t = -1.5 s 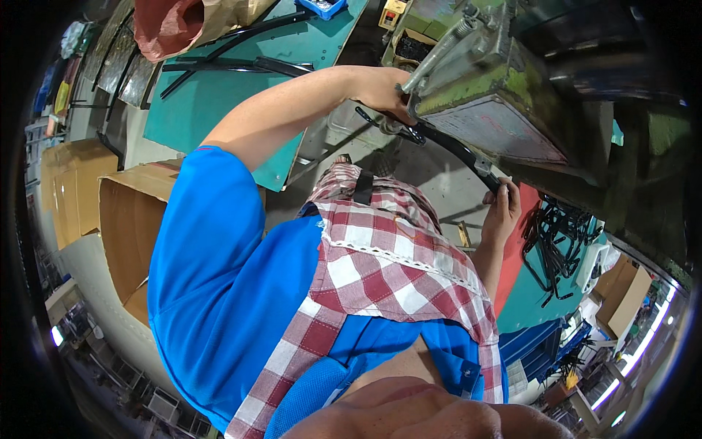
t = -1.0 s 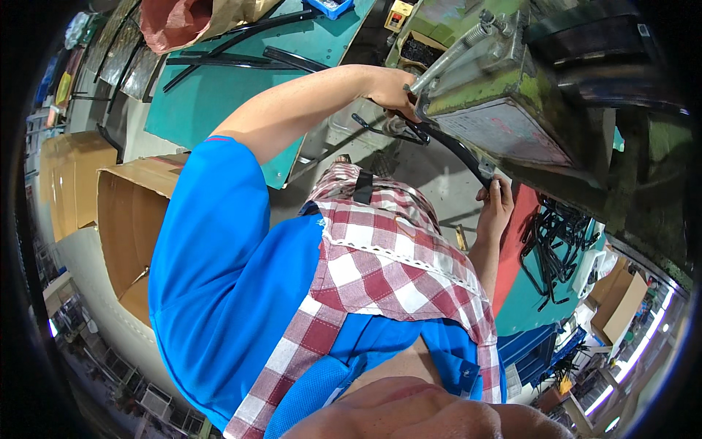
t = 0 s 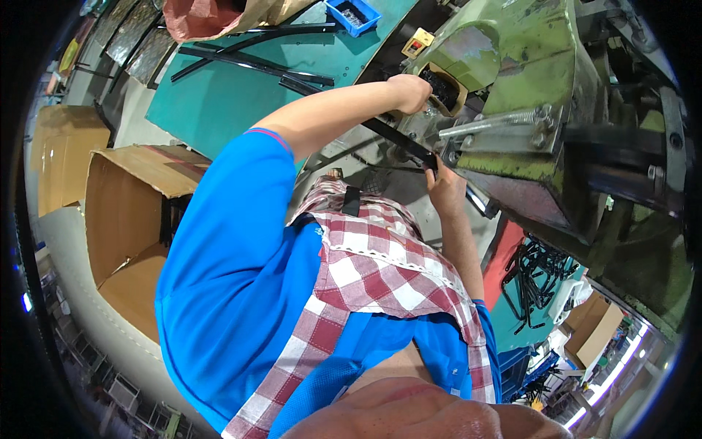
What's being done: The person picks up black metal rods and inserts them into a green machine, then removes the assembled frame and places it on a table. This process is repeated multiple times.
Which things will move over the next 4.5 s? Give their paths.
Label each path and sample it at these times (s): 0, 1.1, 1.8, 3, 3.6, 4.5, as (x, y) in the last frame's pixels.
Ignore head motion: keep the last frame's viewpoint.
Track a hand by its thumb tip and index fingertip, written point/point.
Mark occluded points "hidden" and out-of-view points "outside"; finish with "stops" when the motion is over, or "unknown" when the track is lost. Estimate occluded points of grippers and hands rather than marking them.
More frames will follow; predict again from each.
long black metal tube: (378, 127) (401, 143) (410, 176) (321, 116) (342, 112) (389, 153)
left hand: (422, 111)/(416, 104) (449, 94)/(454, 94) (446, 171)/(442, 163) (428, 161)/(418, 150) (430, 162)/(422, 153) (431, 168)/(411, 167)
right hand: (429, 172)/(437, 156) (437, 187)/(449, 182) (448, 205)/(456, 192) (432, 171)/(443, 154) (434, 162)/(440, 153) (442, 179)/(449, 169)

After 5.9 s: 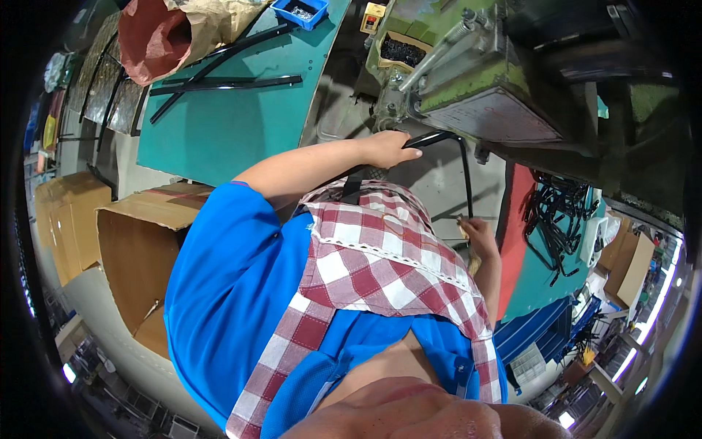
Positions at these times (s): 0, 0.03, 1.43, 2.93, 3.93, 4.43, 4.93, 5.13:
long black metal tube: hidden hidden (373, 154) (364, 161) (374, 151) (404, 145) (360, 132) (367, 141)
long black metal tube: (227, 85) (227, 85) (227, 85) (227, 85) (227, 85) (227, 85) (240, 86) (279, 93)
bent black metal rod: (462, 154) (460, 154) (428, 190) (420, 170) (412, 136) (419, 134) (431, 139) (430, 135)
left hand: (416, 155)/(403, 149) (412, 154)/(399, 148) (419, 52)/(418, 53) (398, 51)/(401, 51) (404, 125)/(395, 127) (405, 122)/(400, 112) (289, 87)/(294, 76) (327, 112)/(338, 98)
right hand: (463, 224)/(464, 225) (467, 228)/(467, 228) (435, 204)/(440, 200) (425, 179)/(433, 170) (417, 142)/(423, 129) (428, 143)/(430, 141) (439, 149)/(439, 152) (443, 143)/(448, 137)

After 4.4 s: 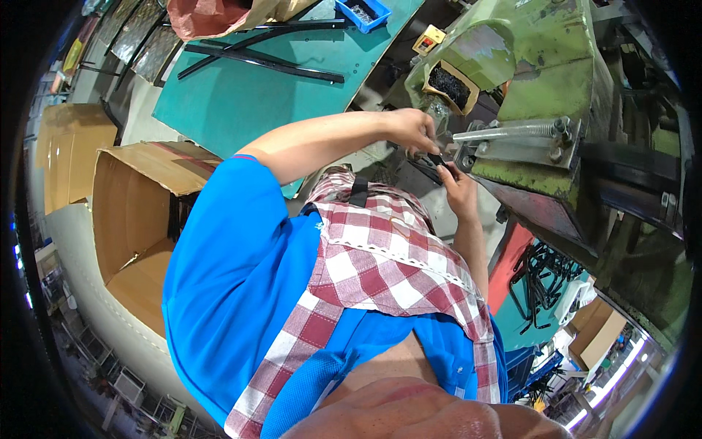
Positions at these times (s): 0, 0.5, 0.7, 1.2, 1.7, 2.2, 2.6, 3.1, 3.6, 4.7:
long black metal tube: (422, 168) (386, 145) (392, 155) (375, 150) (355, 145) stops
long black metal tube: (265, 64) (285, 68) (327, 87) (380, 121) (414, 156) (426, 150) (432, 144) (422, 144) (420, 146) (399, 131)
left hand: (429, 148)/(426, 137) (327, 84)/(335, 75) (360, 119)/(374, 108) (405, 168)/(409, 153) (404, 154)/(391, 140) (414, 143)/(416, 137) (426, 135)/(438, 129) (419, 140)/(418, 137) (415, 141)/(400, 138) (446, 87)/(445, 87)
right hand: (442, 172)/(444, 171) (451, 180)/(450, 183) (457, 175)/(463, 171) (443, 191)/(445, 183) (475, 199)/(470, 194) (502, 203)/(499, 197) (511, 204)/(509, 199) (506, 194)/(505, 187) (499, 178)/(500, 169) (434, 175)/(444, 162)

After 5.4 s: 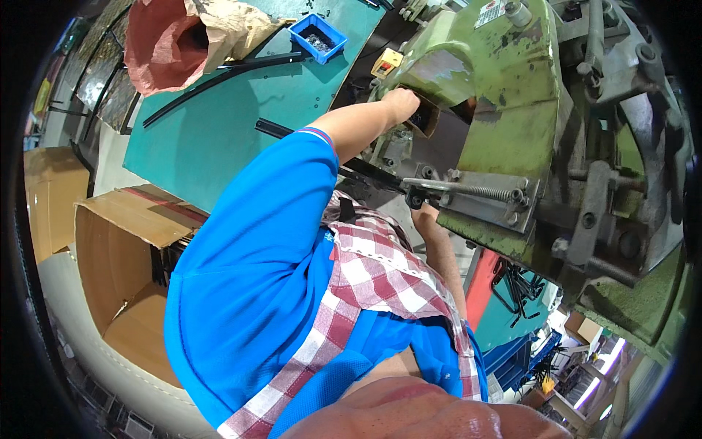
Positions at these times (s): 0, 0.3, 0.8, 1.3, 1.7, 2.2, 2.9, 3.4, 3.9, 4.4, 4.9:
long black metal tube: (353, 176) (353, 176) (353, 176) (353, 176) (353, 176) (353, 176) (345, 189) hidden hidden hidden hidden
long black metal tube: (362, 167) (366, 163) (379, 202) (378, 200) (377, 200) (370, 193) (301, 143) (318, 141) (294, 146) (347, 175) (357, 179)
left hand: (410, 107)/(408, 108) (406, 104)/(406, 104) (394, 101)/(392, 101) (391, 101)/(389, 99) (401, 106)/(401, 107) (397, 174)/(393, 163) (388, 170)/(384, 167) (397, 178)/(390, 174) (400, 179)/(393, 171) (400, 182)/(387, 181) (401, 184)/(394, 182)
right hand: (414, 199)/(424, 184) (408, 193)/(420, 177) (416, 220)/(421, 205) (425, 220)/(429, 209) (420, 226)/(426, 213) (414, 214)/(421, 202) (401, 176)/(407, 162) (405, 185)/(415, 169) (403, 183)/(410, 172) (405, 185)/(409, 173) (421, 184)/(422, 174)

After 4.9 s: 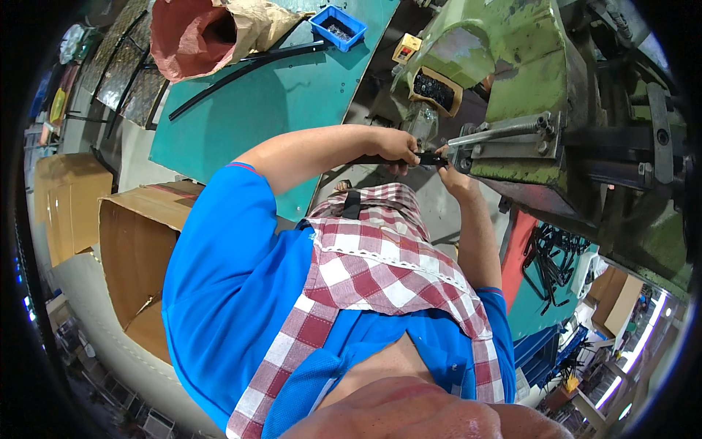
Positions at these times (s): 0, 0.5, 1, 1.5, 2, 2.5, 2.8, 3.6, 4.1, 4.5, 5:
long black metal tube: hidden (350, 168) (400, 170) (273, 254) (161, 255) hidden hidden hidden hidden hidden hidden
long black metal tube: (373, 159) (364, 158) (360, 214) (319, 230) (206, 265) hidden hidden hidden hidden hidden hidden
bent black metal rod: (432, 159) (397, 176) (355, 197) (310, 219) (188, 221) hidden hidden hidden hidden hidden hidden
bent black metal rod: hidden hidden hidden hidden hidden hidden hidden (541, 269) (541, 263) (493, 209) (403, 168)
left hand: (418, 163)/(411, 162) (414, 156)/(405, 164) (402, 190)/(400, 200) (326, 231)/(315, 242) (218, 244)/(206, 250) (320, 214)/(314, 208) (348, 136)/(347, 130) (286, 84)/(284, 80) (353, 83)/(352, 80) (380, 139)/(381, 137) (398, 144)/(389, 142)
right hand: (442, 163)/(444, 152) (439, 158)/(449, 139) (416, 186)/(414, 177) (364, 189)/(357, 175) (357, 189)/(352, 181) (400, 212)/(402, 205) (400, 206)/(403, 199) (501, 251)/(509, 249) (551, 282)/(552, 284) (499, 223)/(500, 220) (403, 176)/(406, 176)

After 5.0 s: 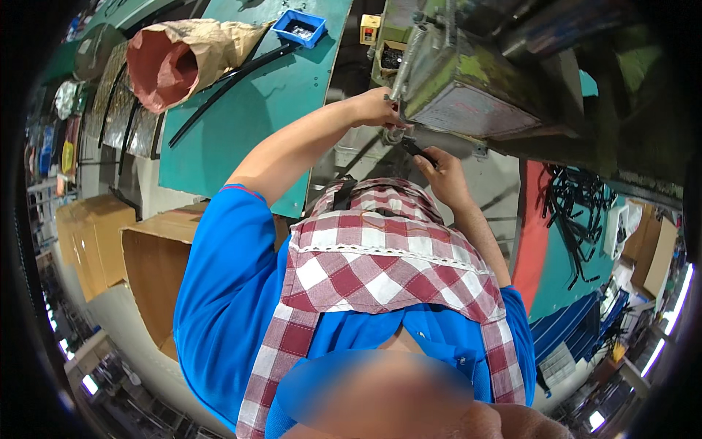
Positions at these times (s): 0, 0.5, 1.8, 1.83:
bent black metal rod: (417, 150) (414, 129) (440, 160) (441, 162)
left hand: (410, 123)/(399, 122) (405, 122)/(404, 120) (272, 75)/(273, 68) (275, 77)/(275, 72)
right hand: (418, 159)/(421, 158) (414, 137)/(412, 144) (466, 164)/(466, 162) (466, 164)/(466, 162)

